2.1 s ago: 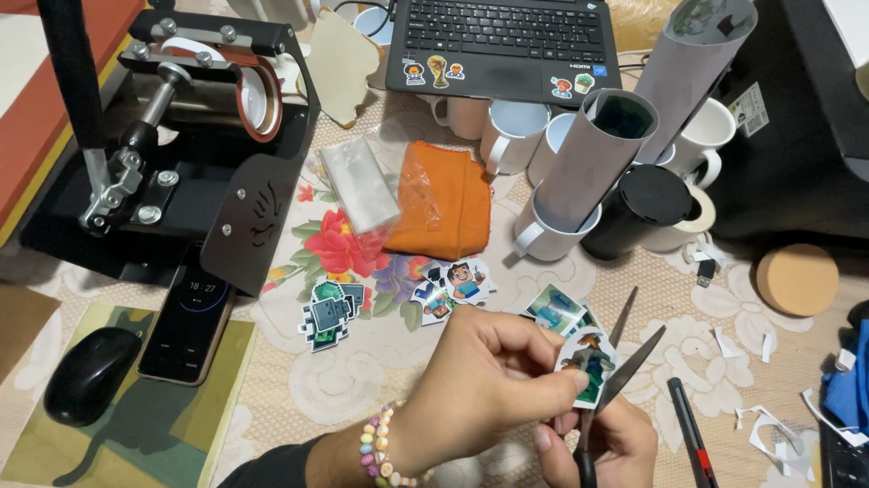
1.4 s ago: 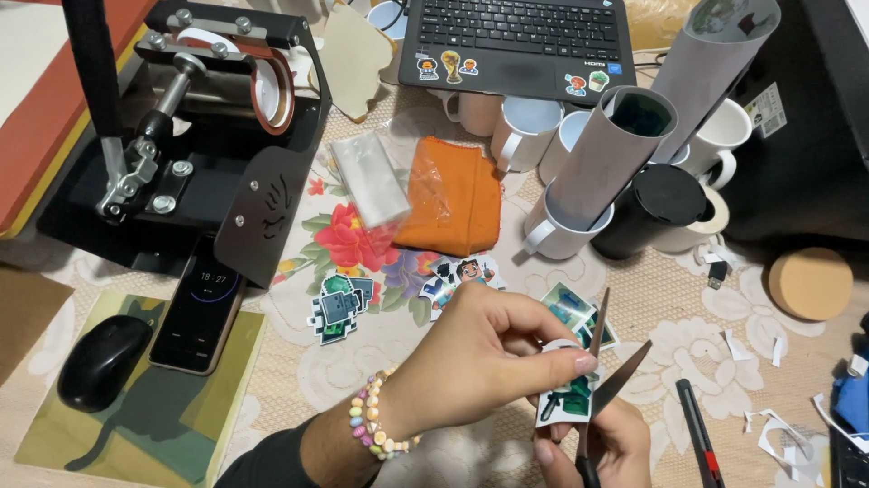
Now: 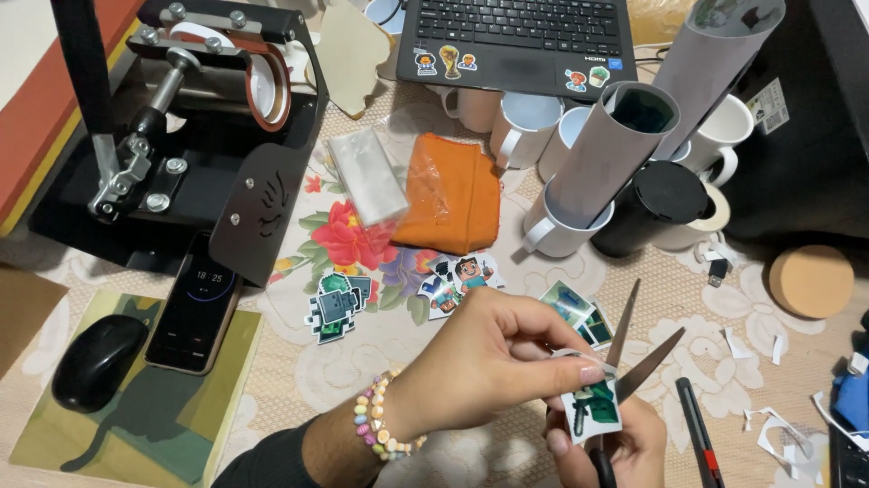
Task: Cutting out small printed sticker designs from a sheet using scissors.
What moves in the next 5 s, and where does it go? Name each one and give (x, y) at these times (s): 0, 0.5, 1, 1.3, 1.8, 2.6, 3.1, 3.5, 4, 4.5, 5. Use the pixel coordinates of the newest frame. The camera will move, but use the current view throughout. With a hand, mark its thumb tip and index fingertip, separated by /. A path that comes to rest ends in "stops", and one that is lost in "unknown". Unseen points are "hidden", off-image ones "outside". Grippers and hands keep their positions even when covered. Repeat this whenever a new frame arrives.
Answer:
black-handled scissors: (607, 404) (609, 406) (602, 417) (597, 411) (626, 409) (620, 411) (603, 415) (601, 418) (604, 417) stops
sticker of green character with sword: (588, 397) (593, 403) (579, 394) (571, 386) (614, 371) (600, 384) (576, 381) (574, 386) (577, 394) (579, 396) (585, 402)
left hand: (597, 376)/(591, 371) (597, 379)/(593, 372) (597, 376)/(585, 372) (594, 374)/(582, 371) (617, 374)/(598, 378) (605, 385)/(599, 381) (583, 382)/(569, 379) (580, 388)/(562, 381) (585, 399)/(564, 392) (585, 400)/(570, 393) (588, 405)/(579, 398)
right hand: (552, 429)/(554, 421) (555, 426)/(555, 412) (552, 432)/(560, 433) (544, 430)/(564, 454) (570, 424)/(590, 442) (567, 432)/(573, 427) (553, 438)/(582, 458) (550, 439)/(574, 453) (550, 437)/(565, 442) (550, 432)/(567, 444) (555, 431)/(563, 434)

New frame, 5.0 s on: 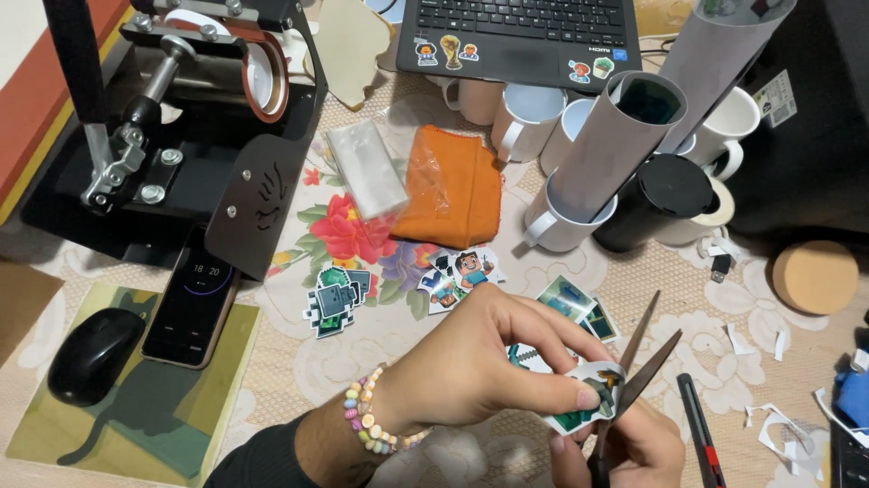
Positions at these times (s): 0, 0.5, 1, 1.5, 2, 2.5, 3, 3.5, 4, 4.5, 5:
black-handled scissors: (611, 413) (670, 439) (613, 400) (792, 446) (602, 392) (619, 390) (615, 390) (600, 399) (615, 394) (624, 394) (613, 402)
sticker of green character with sword: (589, 396) (579, 363) (564, 332) (557, 318) (573, 340) (594, 354) (586, 350) (563, 353) (593, 332) (596, 344) (586, 339)
left hand: (593, 399)/(583, 391) (587, 382)/(594, 364) (593, 341)/(590, 339) (584, 326)/(594, 322) (599, 345)/(579, 352) (613, 353)/(592, 380) (612, 358)/(602, 378) (584, 362)/(574, 360) (616, 351)/(580, 405) (619, 360)/(586, 408) (609, 369)/(553, 394)
right hand: (557, 424)/(565, 428) (590, 437)/(622, 460) (555, 431)/(573, 420) (709, 465)/(729, 408) (548, 418)/(574, 424) (563, 409)/(590, 432) (561, 412)/(589, 432) (547, 422)/(581, 446) (560, 409)/(589, 434) (570, 409)/(595, 427) (558, 421)/(590, 436)

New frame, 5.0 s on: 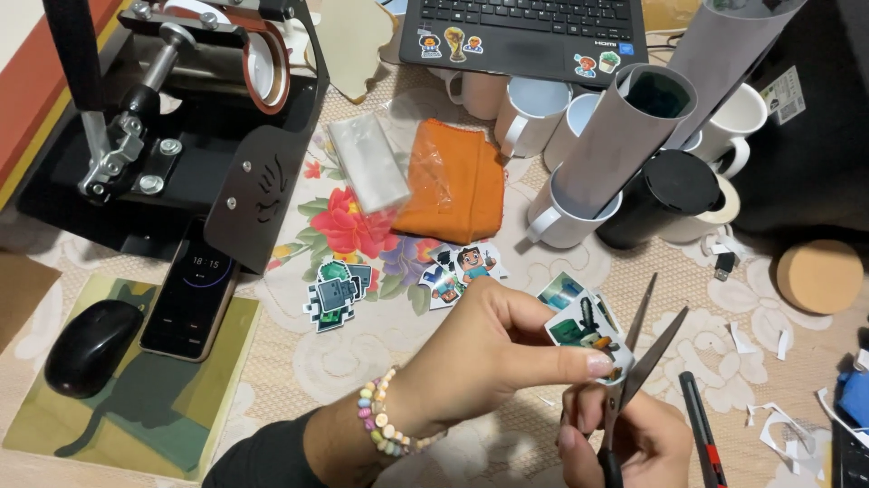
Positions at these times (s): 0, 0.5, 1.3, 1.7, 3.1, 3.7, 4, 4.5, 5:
black-handled scissors: (614, 403) (596, 398) (596, 405) (607, 403) (595, 400) (596, 402) (604, 401) stops
sticker of green character with sword: (589, 339) (565, 335) (568, 346) (586, 350) (572, 360) (574, 368) (579, 380) (583, 381) (587, 386)
left hand: (613, 370)/(554, 395) (582, 366)/(474, 337) (583, 375)/(511, 378) (593, 352)/(567, 371) (581, 366)/(535, 380) (583, 372)/(540, 385) (588, 388)/(571, 391) (590, 385)/(582, 380) (593, 394)/(590, 384)
right hand: (558, 421)/(590, 437) (545, 422)/(577, 446) (546, 425)/(580, 446) (553, 426)/(587, 437) (546, 430)/(583, 445) (546, 426)/(580, 443) (553, 427)/(563, 426) (553, 421)/(560, 415) (558, 418)/(558, 380)

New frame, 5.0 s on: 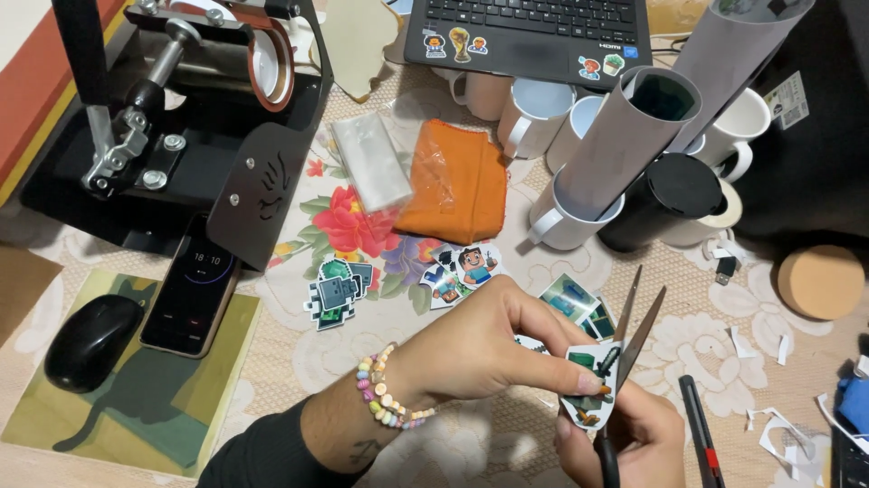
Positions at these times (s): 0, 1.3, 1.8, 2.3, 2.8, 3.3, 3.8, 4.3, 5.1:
black-handled scissors: (608, 396) (609, 388) (593, 377) (583, 380) (585, 386) (586, 385) (596, 390) stops
sticker of green character with sword: (589, 384) (574, 338) (569, 326) (564, 324) (565, 339) (565, 341) (572, 350) (577, 352) (565, 351)
left hand: (595, 392)/(592, 382) (578, 344)/(577, 340) (570, 326)/(566, 326) (570, 322)/(576, 309) (574, 342)/(577, 324) (574, 343)/(576, 329) (582, 353)/(582, 346) stops
right hand: (558, 417)/(559, 379) (557, 416)/(593, 432) (541, 423)/(577, 442) (537, 427)/(570, 447) (536, 426)/(576, 439) (539, 424)/(578, 437) (547, 420)/(581, 432) (550, 416)/(580, 427) (555, 426)/(593, 441)

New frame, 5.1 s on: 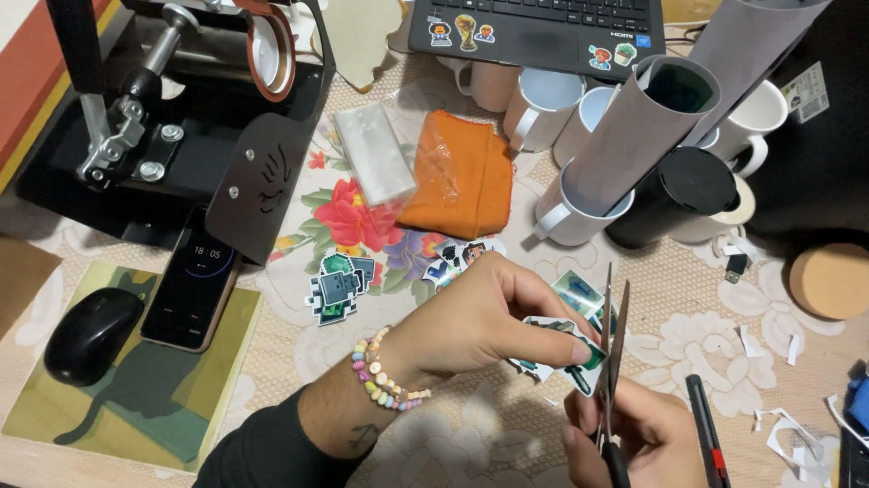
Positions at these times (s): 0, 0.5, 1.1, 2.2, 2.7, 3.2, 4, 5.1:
black-handled scissors: (604, 392) (667, 374) (567, 366) hidden hidden (713, 414) (538, 407) (527, 416)
sticker of green character with sword: (570, 348) (574, 329) (499, 409) (335, 282) stops
left hand: (587, 356)/(590, 347) (591, 333)/(589, 330) (493, 405)/(502, 398) (291, 270)/(299, 257) (298, 271)/(305, 262) (343, 290)/(347, 284) (541, 389)/(543, 396) (518, 403)/(525, 390)
right hand: (558, 423)/(597, 439) (590, 404)/(625, 407) (521, 384)/(550, 383) unknown

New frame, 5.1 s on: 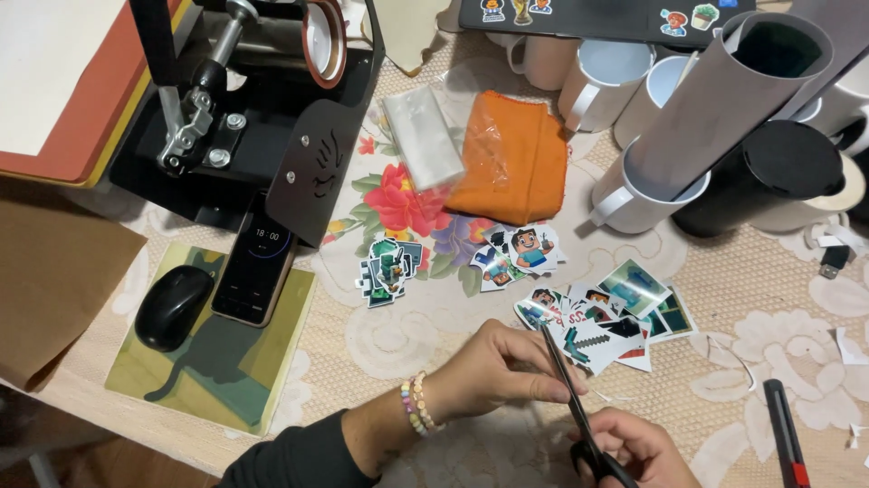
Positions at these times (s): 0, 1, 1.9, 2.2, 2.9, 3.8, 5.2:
black-handled scissors: (577, 411) (593, 418) (597, 411) (617, 394) (762, 326) (636, 380) (620, 380)
sticker of green character with sword: (386, 270) (387, 269) (394, 265) (473, 318) (622, 332) (629, 306) (613, 303)
left hand: (569, 397)/(577, 385) (399, 285)/(370, 263) (410, 263)/(413, 259) (490, 321)/(496, 258) (619, 357)/(603, 366) (627, 327)/(594, 367) (614, 333)/(569, 360)
right hand: (603, 479)/(576, 442) outside/(585, 439) (594, 486)/(575, 425) (580, 462)/(589, 419) (648, 359)/(682, 318) (583, 420)/(572, 373) (571, 417)/(573, 393)

